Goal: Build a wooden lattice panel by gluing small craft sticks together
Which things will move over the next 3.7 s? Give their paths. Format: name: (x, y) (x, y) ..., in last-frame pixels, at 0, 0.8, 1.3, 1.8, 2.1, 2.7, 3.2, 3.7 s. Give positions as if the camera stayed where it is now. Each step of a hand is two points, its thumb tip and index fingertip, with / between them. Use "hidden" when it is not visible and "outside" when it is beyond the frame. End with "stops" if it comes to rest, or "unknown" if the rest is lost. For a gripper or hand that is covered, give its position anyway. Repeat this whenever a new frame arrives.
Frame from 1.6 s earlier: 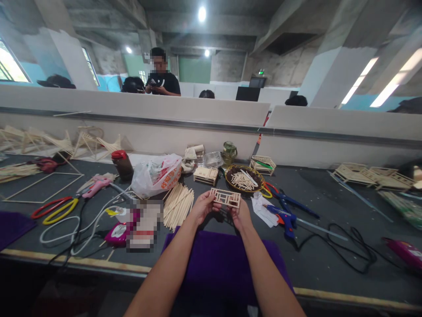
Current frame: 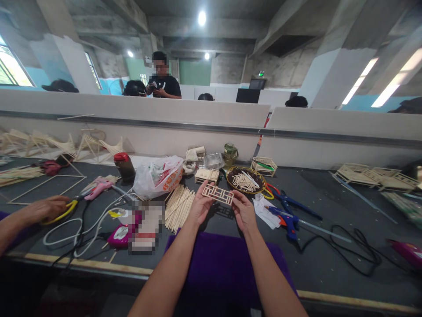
small wooden lattice panel: (218, 195) (219, 196) (223, 191) (220, 194) (219, 193) (220, 193) (220, 193) (189, 182)
left hand: (214, 199)/(208, 181) (214, 197)/(209, 185) (214, 194)/(215, 190) (217, 197)/(220, 193) (217, 197)/(220, 195) (218, 198)/(217, 194) (219, 198)/(217, 195) (193, 187)/(191, 185)
right hand: (233, 198)/(234, 192) (233, 197)/(233, 194) (236, 196)/(235, 198) (233, 197)/(233, 199) (234, 196)/(233, 197) (233, 197)/(232, 196) (233, 196)/(232, 195) (220, 180)/(219, 179)

